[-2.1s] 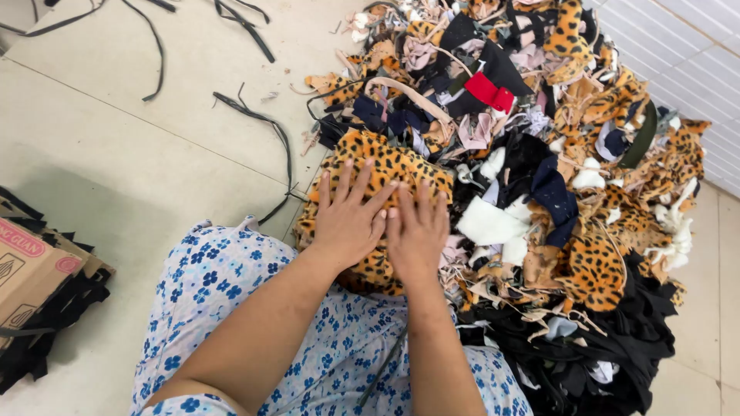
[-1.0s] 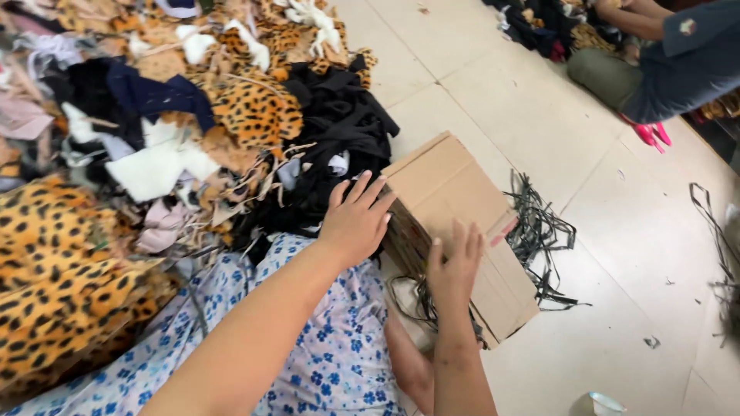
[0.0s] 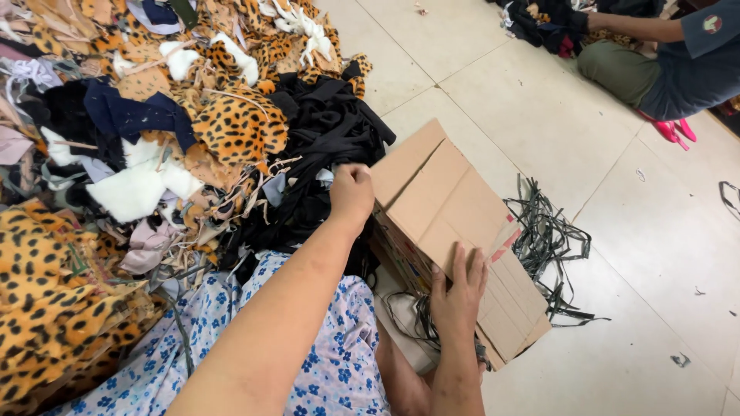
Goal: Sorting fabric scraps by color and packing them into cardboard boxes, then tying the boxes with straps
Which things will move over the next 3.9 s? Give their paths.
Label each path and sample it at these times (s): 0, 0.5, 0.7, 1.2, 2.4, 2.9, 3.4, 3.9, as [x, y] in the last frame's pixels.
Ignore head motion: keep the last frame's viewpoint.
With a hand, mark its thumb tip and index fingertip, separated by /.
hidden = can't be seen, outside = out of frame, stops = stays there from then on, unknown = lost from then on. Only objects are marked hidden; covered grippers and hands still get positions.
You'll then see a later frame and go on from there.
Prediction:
brown cardboard sheet with barcode: [409, 164] [399, 174] [362, 128] [373, 124] outside outside outside outside
left hand: [366, 170]/[368, 173] [352, 183]/[361, 181] [284, 160]/[290, 148] [296, 186]/[328, 160] outside [12, 301]/outside [44, 295]/[9, 263] [46, 296]/[9, 264]
right hand: [433, 268]/[459, 244] [448, 279]/[462, 248] [457, 289]/[468, 255] [377, 175]/[388, 160] outside/[24, 245] [142, 240]/[128, 230] [208, 217]/[210, 210] [175, 255]/[172, 254]

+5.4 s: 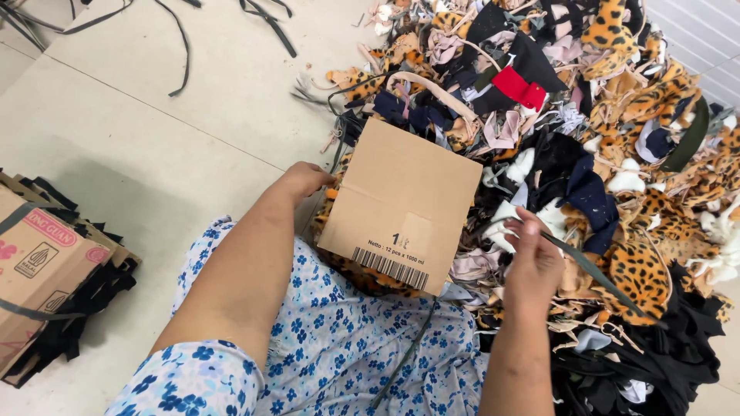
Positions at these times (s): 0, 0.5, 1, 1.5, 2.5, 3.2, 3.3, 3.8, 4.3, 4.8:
dark plastic strap: [561, 245] [368, 167] [424, 185] [414, 191] [403, 159] [401, 183] [401, 183] [406, 204] [402, 197] [407, 193]
left hand: [331, 179]/[323, 177] [340, 146]/[335, 161] [402, 191]/[399, 193] [403, 201]/[405, 197] [391, 171]/[398, 182] [403, 187]/[393, 205] [406, 178]/[396, 203] [405, 176]/[413, 189] [408, 181]/[421, 172] [401, 182]/[411, 205]
right hand: [529, 225]/[515, 215] [395, 193]/[395, 174] [409, 190]/[395, 175] [398, 196]/[408, 159] [414, 201]/[410, 204] [398, 186]/[389, 173] [406, 194]/[393, 168] [401, 226]/[404, 220] [443, 216]/[443, 201] [427, 189]/[416, 190]

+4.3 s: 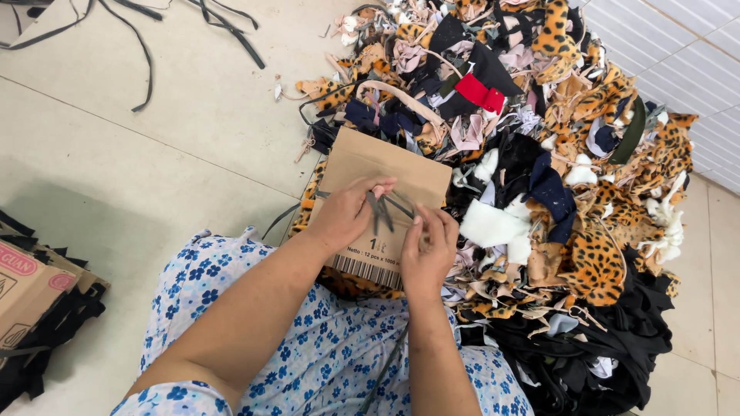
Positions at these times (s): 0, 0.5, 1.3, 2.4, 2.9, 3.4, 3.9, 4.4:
dark plastic strap: [379, 203] [386, 199] [376, 215] [396, 213] [380, 207] [383, 208] [373, 205] [375, 220]
left hand: [384, 188]/[396, 179] [377, 189]/[389, 210] [357, 176]/[354, 202] [387, 221]/[391, 218] [380, 204]/[377, 218] [382, 205]/[376, 206] [380, 202]/[366, 209] [372, 212]/[375, 209]
right hand: [420, 220]/[419, 205] [403, 194]/[392, 196] [421, 200]/[408, 200] [426, 192]/[400, 185] [383, 215]/[385, 211] [383, 215]/[386, 210] [375, 217]/[378, 211] [382, 213]/[380, 210]

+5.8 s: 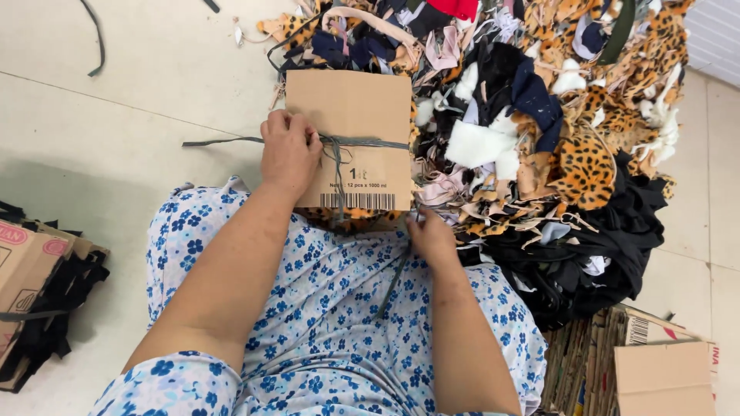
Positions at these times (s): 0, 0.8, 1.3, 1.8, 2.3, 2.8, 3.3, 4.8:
brown cardboard sheet with barcode: [349, 141] [351, 145] [357, 143] [383, 155] [373, 171] stops
stack of leopard-print fabric: [350, 217] [363, 220] [313, 193] [349, 212] [351, 237] stops
dark plastic strap: [341, 141] [348, 144] [354, 146] [384, 161] [375, 181] stops
dark plastic strap: [407, 248] [491, 199] [408, 206] [467, 181] [464, 191] [464, 187] [460, 185] [347, 132]
left hand: [314, 137]/[305, 134] [322, 141]/[312, 140] [303, 90]/[292, 80] [324, 133]/[310, 135] [318, 101]/[311, 106] [327, 101]/[301, 116] [300, 96]/[297, 116] [360, 144]/[346, 169]
right hand: [405, 221]/[416, 213] [511, 201]/[514, 200] [436, 198]/[428, 197] [432, 168]/[414, 181] [456, 202]/[452, 188] [450, 180]/[449, 175] [449, 177]/[443, 175] [378, 149]/[374, 139]

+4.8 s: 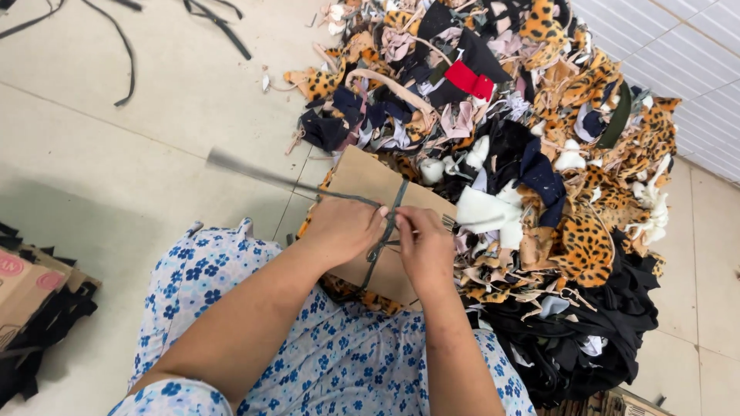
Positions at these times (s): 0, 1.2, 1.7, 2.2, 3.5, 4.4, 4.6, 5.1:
dark plastic strap: [376, 206] [398, 206] [398, 224] [418, 214] [425, 246] [407, 219] [407, 220] [411, 232]
left hand: [385, 216]/[365, 235] [394, 203]/[393, 216] [343, 187]/[337, 196] [418, 220]/[411, 225] [414, 236]/[411, 240] [408, 229]/[398, 237] [408, 230]/[398, 239] [406, 240]/[404, 234]
right hand: [398, 217]/[395, 207] [416, 217]/[406, 216] [445, 229]/[438, 240] [403, 227]/[395, 222] [454, 236]/[436, 235] [413, 228]/[412, 222] [409, 234]/[413, 216] [421, 228]/[422, 225]

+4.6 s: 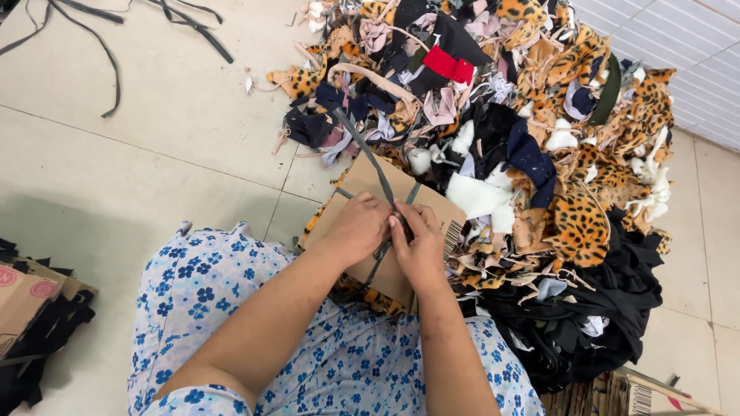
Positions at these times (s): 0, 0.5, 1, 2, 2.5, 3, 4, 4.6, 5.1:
brown cardboard sheet with barcode: [385, 229] [385, 229] [385, 229] [389, 239] [385, 240] [69, 207] outside outside hidden
stack of leopard-print fabric: [368, 297] [368, 297] [368, 297] [351, 294] [362, 306] outside [70, 295] [77, 281] hidden
dark plastic strap: [380, 252] [380, 252] [380, 252] [388, 248] [394, 250] [181, 221] outside outside hidden
dark plastic strap: [392, 206] [397, 218] [391, 221] [401, 228] [390, 229] [101, 215] outside outside hidden
left hand: [395, 216]/[386, 226] [390, 225]/[389, 219] [381, 217]/[383, 216] [356, 208]/[323, 193] [343, 228]/[324, 195] [19, 331]/[16, 213] outside/[5, 318] [113, 303]/[114, 289] [425, 374]/[417, 341]
right hand: [393, 219]/[395, 200] [407, 213]/[408, 210] [393, 224]/[394, 216] [417, 266]/[439, 282] [438, 260]/[439, 255] [314, 197]/[318, 157] [60, 225]/[79, 185] [115, 241]/[97, 194] [398, 381]/[404, 349]

